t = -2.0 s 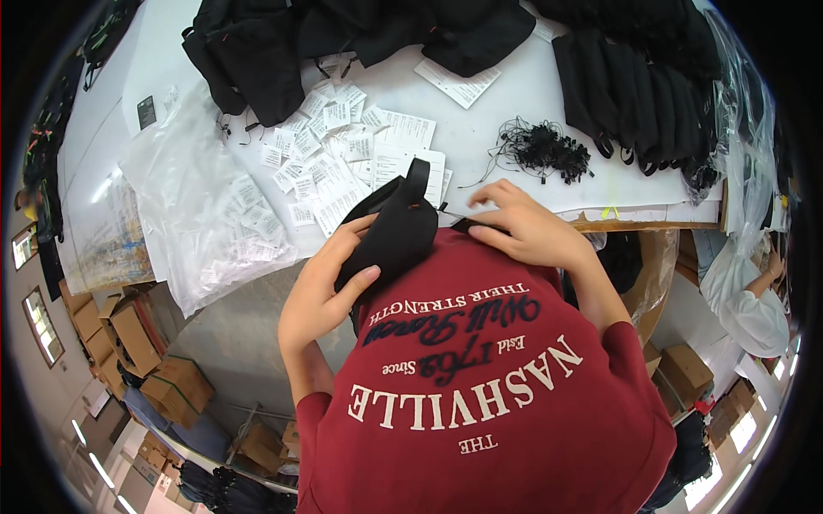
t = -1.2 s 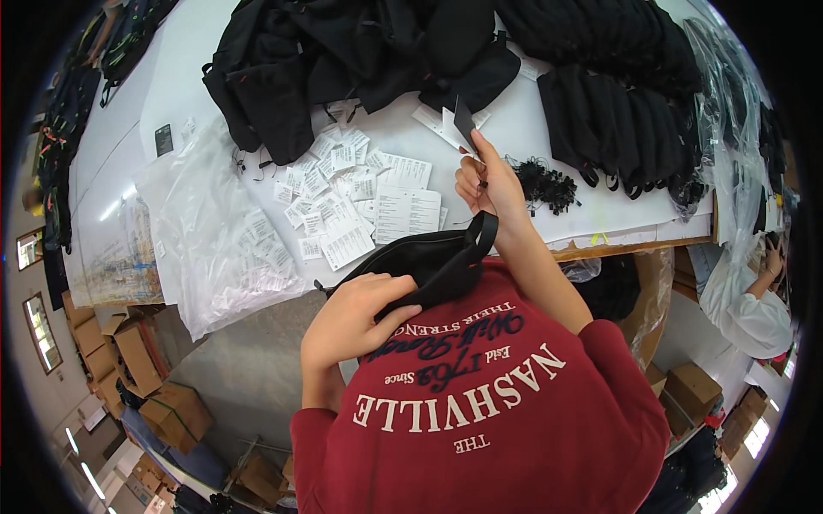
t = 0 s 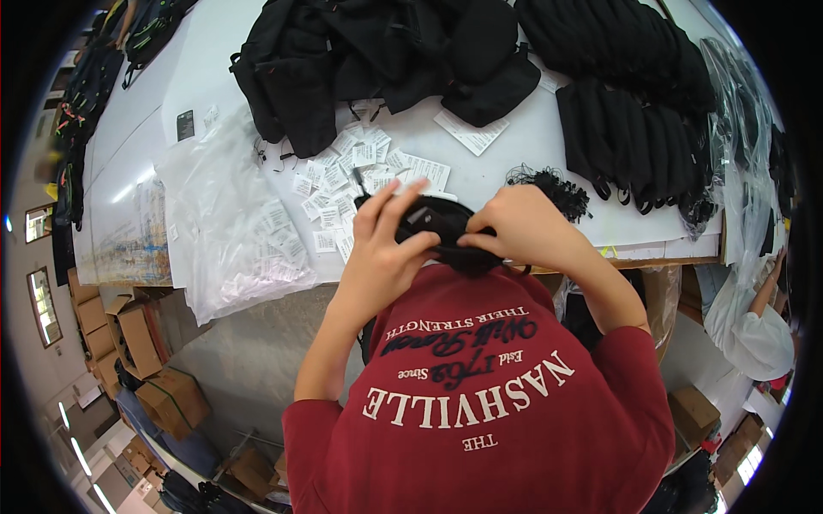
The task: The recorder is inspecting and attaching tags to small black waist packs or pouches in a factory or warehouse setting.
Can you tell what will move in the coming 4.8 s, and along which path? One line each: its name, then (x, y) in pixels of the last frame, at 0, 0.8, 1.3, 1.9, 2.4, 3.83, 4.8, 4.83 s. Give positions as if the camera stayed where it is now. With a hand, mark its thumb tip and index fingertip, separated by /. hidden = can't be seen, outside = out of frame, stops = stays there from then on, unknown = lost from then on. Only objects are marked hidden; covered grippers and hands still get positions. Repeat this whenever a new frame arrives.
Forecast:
black zippered pouch: (435, 231) (444, 215) (374, 198) (432, 206) (382, 172) (697, 163) hidden hidden
black and white hang tag: (348, 242) (348, 242) (348, 242) (348, 242) hidden (362, 225) (382, 209) (383, 210)
left hand: (430, 253)/(429, 239) (394, 159)/(390, 154) (366, 214)/(376, 186) (438, 222)/(434, 184) (364, 155)/(387, 148) (374, 212)/(343, 181) (363, 206)/(350, 198) (363, 206)/(352, 197)
right hand: (465, 243)/(478, 236) (480, 240)/(487, 227) (427, 237)/(425, 216) (475, 144)/(462, 124) (452, 244)/(455, 240) (703, 187)/(712, 174) (476, 232)/(479, 222) (476, 232)/(480, 222)

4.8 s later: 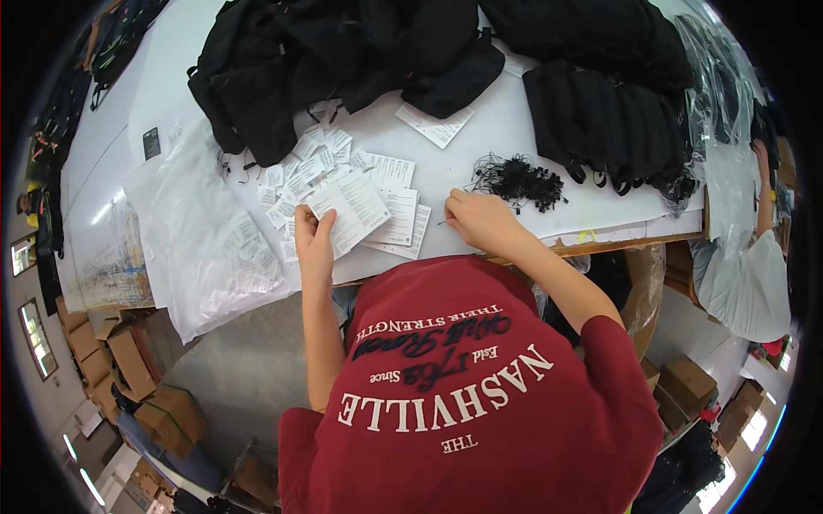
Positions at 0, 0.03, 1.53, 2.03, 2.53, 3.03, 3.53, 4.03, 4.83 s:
black zippered pouch: (370, 85) (370, 85) (370, 85) (370, 85) (370, 85) (379, 82) (395, 128) (387, 145) (394, 151)
black and white hang tag: (350, 212) (350, 213) (400, 218) (409, 243) (424, 178) (467, 180) (459, 196) (436, 204) (440, 230)
thin black tag string: (445, 221) (444, 221) (416, 194) (414, 212) (420, 172) (448, 162) (429, 165) (402, 194) (416, 205)
left hand: (330, 211)/(316, 204) (329, 211)/(318, 203) (402, 211)/(397, 206) (387, 212)/(402, 214) (413, 148)/(413, 150) (433, 87)/(426, 89) (418, 168)/(426, 156) (387, 193)/(390, 189) (413, 209)/(413, 206)
right hand: (447, 226)/(450, 216) (448, 226)/(451, 216) (425, 205)/(429, 199) (424, 216)/(427, 208) (429, 186)/(431, 193) (461, 174)/(458, 173) (436, 172)/(436, 167) (410, 203)/(412, 199) (427, 212)/(426, 205)

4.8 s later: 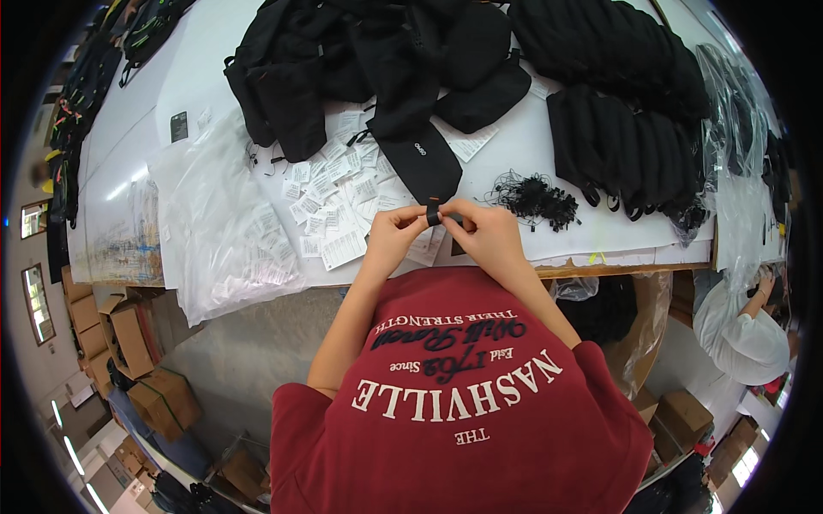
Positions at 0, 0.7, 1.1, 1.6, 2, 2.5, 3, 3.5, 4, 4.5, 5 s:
black zippered pouch: (419, 159) (414, 160) (416, 161) (418, 161) (418, 164) (412, 152) (431, 205) (430, 236) (395, 229) (414, 262) (421, 273)
black and white hang tag: (459, 236) (458, 223) (455, 213) (454, 214) (451, 219) hidden hidden hidden (472, 244) (586, 200) (470, 133)
thin black tag string: (435, 215) (434, 213) (435, 218) (444, 224) (440, 226) hidden hidden hidden hidden (498, 214) (489, 196)
left hand: (432, 217)/(432, 215) (413, 214)/(414, 211) (434, 222)/(433, 219) (442, 229)/(442, 229) (440, 236)/(439, 237) (472, 272)/(469, 265) (420, 223)/(426, 203) (416, 247)/(427, 234) (390, 273)/(388, 255) (396, 280)/(394, 270) (411, 298)/(409, 290)
right hand: (446, 221)/(445, 214) (453, 209)/(450, 206) (455, 206)/(449, 200) (458, 209)/(451, 197) (450, 221)/(445, 206) (420, 184)/(425, 165) (464, 206)/(463, 199) (456, 225)/(455, 222) (475, 245)/(455, 229) (615, 218)/(562, 192) (489, 127)/(478, 149)

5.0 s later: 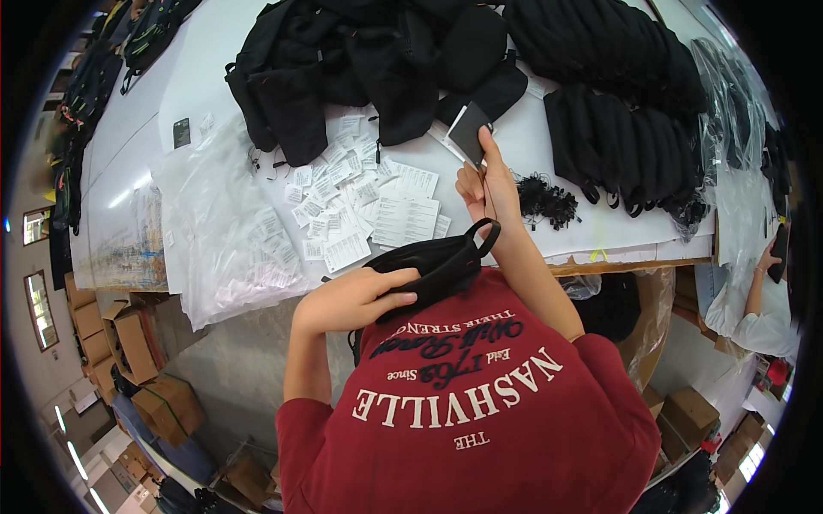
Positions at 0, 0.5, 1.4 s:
black zippered pouch: (422, 271) (428, 253) (401, 207)
left hand: (413, 297)/(411, 290) (426, 265)/(420, 251) (373, 204)/(332, 159)
right hand: (487, 127)/(477, 149) (441, 254)/(460, 242) (448, 236)/(455, 222)

